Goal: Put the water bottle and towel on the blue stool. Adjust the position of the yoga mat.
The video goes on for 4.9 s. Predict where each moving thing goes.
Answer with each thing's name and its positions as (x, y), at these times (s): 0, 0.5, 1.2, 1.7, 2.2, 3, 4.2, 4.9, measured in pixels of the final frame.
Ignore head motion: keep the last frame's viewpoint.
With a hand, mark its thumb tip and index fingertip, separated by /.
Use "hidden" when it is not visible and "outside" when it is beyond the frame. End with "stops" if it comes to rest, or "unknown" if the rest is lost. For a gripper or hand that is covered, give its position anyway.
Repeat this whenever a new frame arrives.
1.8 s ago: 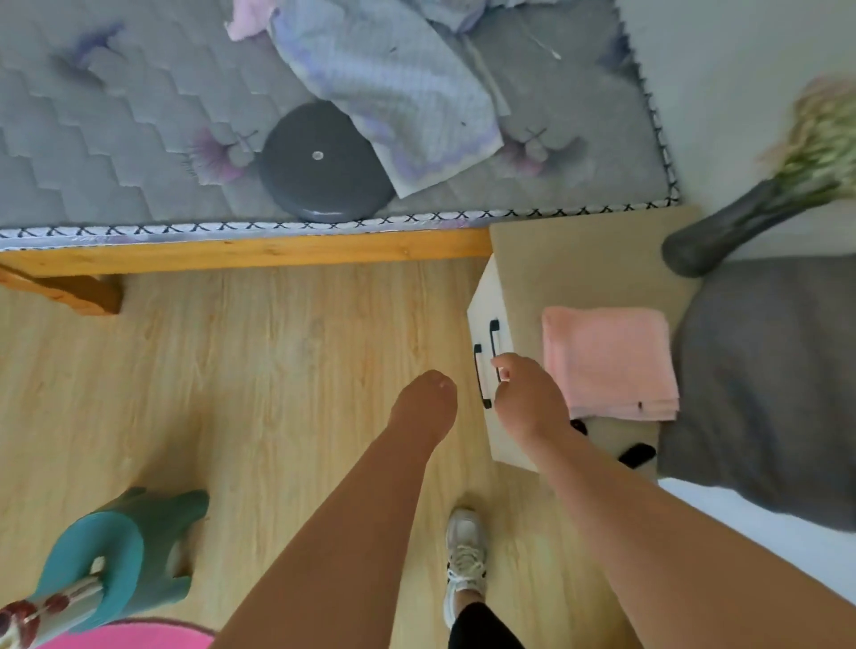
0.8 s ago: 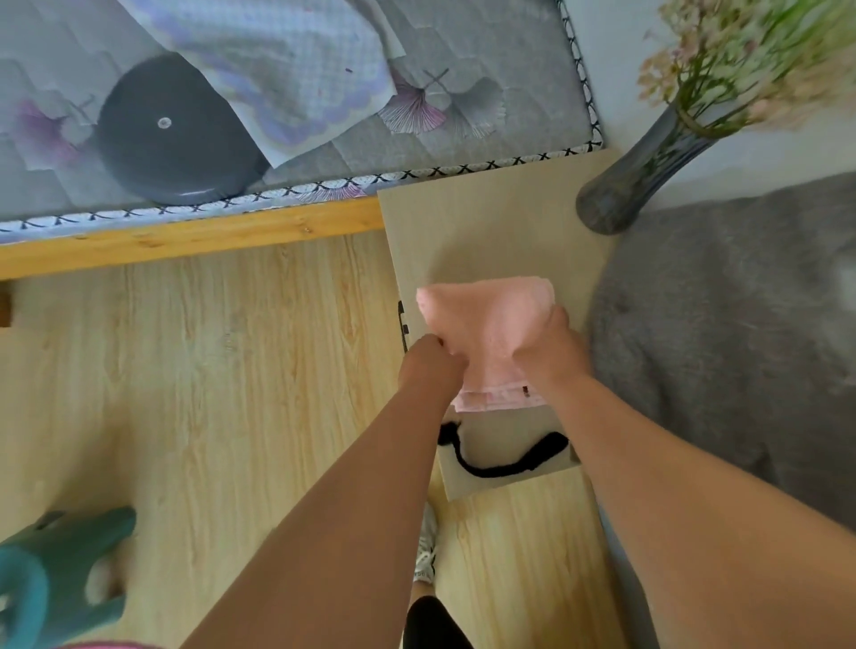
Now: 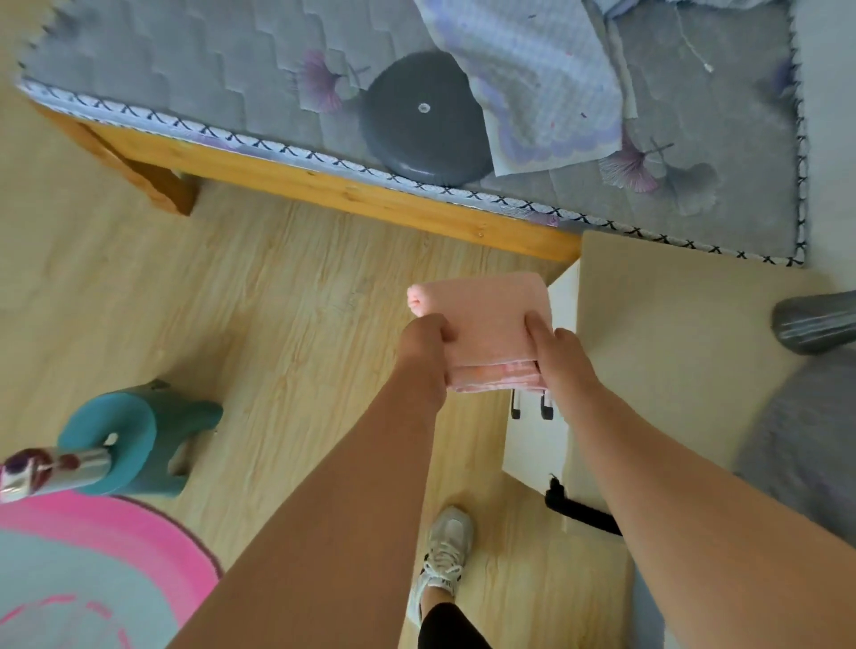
folded pink towel: (487, 329) (222, 379) (75, 410) (84, 404) (109, 415) (109, 415) (131, 401) (131, 401)
left hand: (453, 339)/(458, 335) (178, 410)/(190, 385) (47, 468)/(51, 453) (87, 445)/(86, 441) (122, 461)/(108, 457) (116, 473)/(108, 463) outside outside
right hand: (532, 309)/(545, 331) (254, 376)/(267, 351) (90, 390)/(80, 375) (98, 378)/(81, 375) (130, 390)/(117, 382) (112, 408)/(91, 394) outside outside

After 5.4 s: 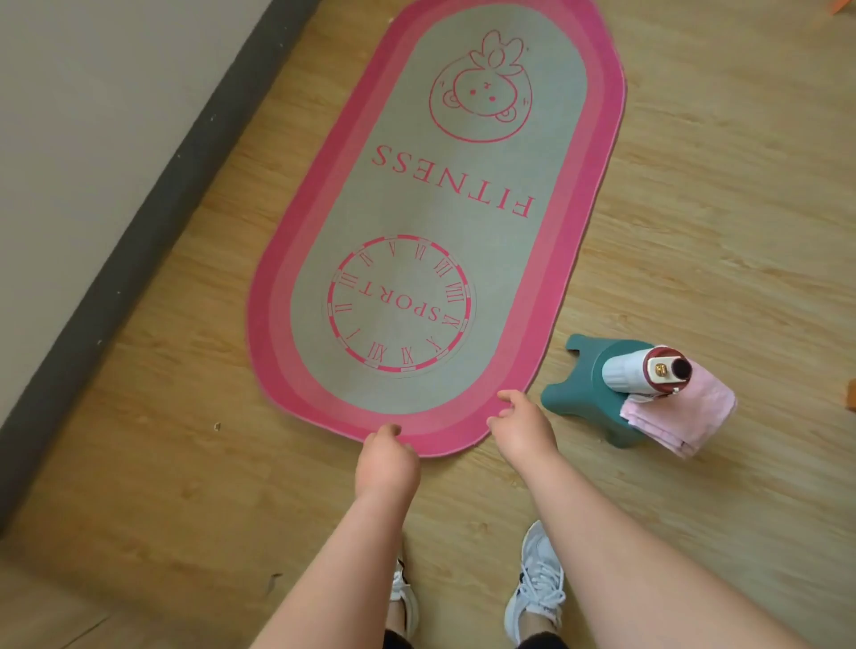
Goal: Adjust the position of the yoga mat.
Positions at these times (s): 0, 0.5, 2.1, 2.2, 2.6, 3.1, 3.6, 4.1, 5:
pink and gray yoga mat: (441, 207) (441, 207) (434, 231) (434, 230) (446, 203) stops
left hand: (397, 445)/(395, 422) (356, 437)/(343, 432) unknown
right hand: (497, 416)/(499, 391) (439, 428)/(445, 407) (476, 429)/(492, 420) (480, 431)/(497, 419) (485, 446)/(494, 437) (692, 408)/(710, 415) (716, 457)/(698, 424) (471, 436)/(502, 417) (440, 423)/(461, 415)

